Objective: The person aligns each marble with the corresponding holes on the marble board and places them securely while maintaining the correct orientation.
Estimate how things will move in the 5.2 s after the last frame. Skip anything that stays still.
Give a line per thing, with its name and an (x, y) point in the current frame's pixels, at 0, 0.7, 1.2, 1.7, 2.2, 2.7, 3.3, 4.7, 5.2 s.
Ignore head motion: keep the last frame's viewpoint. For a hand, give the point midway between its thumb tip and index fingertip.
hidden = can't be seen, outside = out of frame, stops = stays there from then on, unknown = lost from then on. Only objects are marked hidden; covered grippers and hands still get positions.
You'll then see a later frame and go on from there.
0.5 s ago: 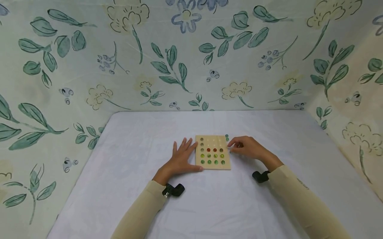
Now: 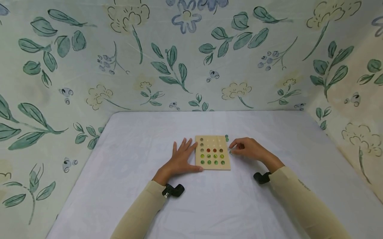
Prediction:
green glass marble: (230, 150) (231, 151) (231, 151) (228, 149) (221, 144) (214, 143) (209, 143) stops
right hand: (234, 151) (234, 153) (234, 153) (231, 150) (225, 146) (218, 144) (211, 143) stops

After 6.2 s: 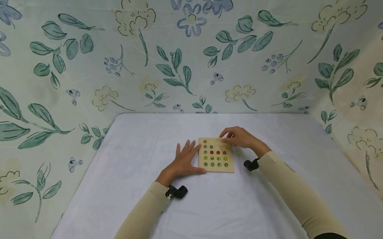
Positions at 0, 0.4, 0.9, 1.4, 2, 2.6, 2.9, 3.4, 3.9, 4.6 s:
green glass marble: hidden hidden hidden (230, 141) (230, 141) (231, 141) (231, 142) (230, 141) (226, 142) (220, 145)
right hand: (225, 140) (229, 139) (232, 138) (233, 140) (234, 142) unknown

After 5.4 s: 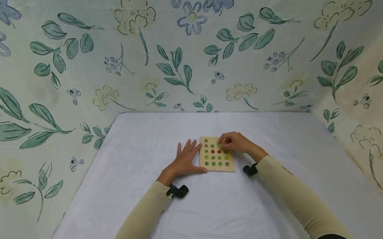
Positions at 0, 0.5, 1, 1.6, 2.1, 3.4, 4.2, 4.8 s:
right hand: (222, 146) (221, 146) (223, 145) (230, 141) (234, 140) (248, 144) stops

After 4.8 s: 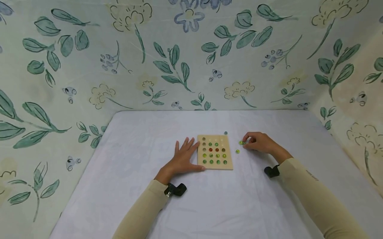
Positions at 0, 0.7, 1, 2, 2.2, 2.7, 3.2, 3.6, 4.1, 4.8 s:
dark green glass marble: (244, 143) (245, 143) (244, 142) (238, 140) (236, 140) (232, 141) (227, 141) (225, 141) (224, 143) (222, 144)
right hand: (247, 145) (247, 145) (247, 144) (240, 141) (238, 141) (234, 142) (230, 142) (227, 143) stops

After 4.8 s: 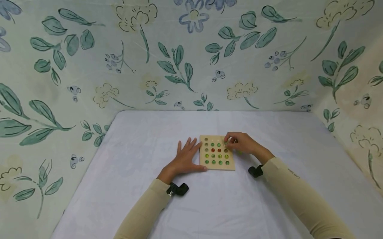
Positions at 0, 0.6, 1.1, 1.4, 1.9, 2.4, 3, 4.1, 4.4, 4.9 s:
yellow-green glass marble: (240, 152) (240, 152) (240, 152) (240, 152) (240, 152) (240, 152) (241, 152) (239, 148) (234, 142) (223, 136)
right hand: (228, 145) (228, 145) (234, 145) (237, 146) (240, 149) (243, 152) (245, 153) (242, 150) (236, 143) (226, 137)

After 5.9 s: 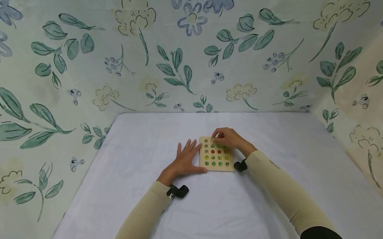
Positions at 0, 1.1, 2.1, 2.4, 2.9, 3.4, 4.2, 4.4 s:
right hand: (216, 140) (216, 140) (234, 138) (238, 138) (244, 146) stops

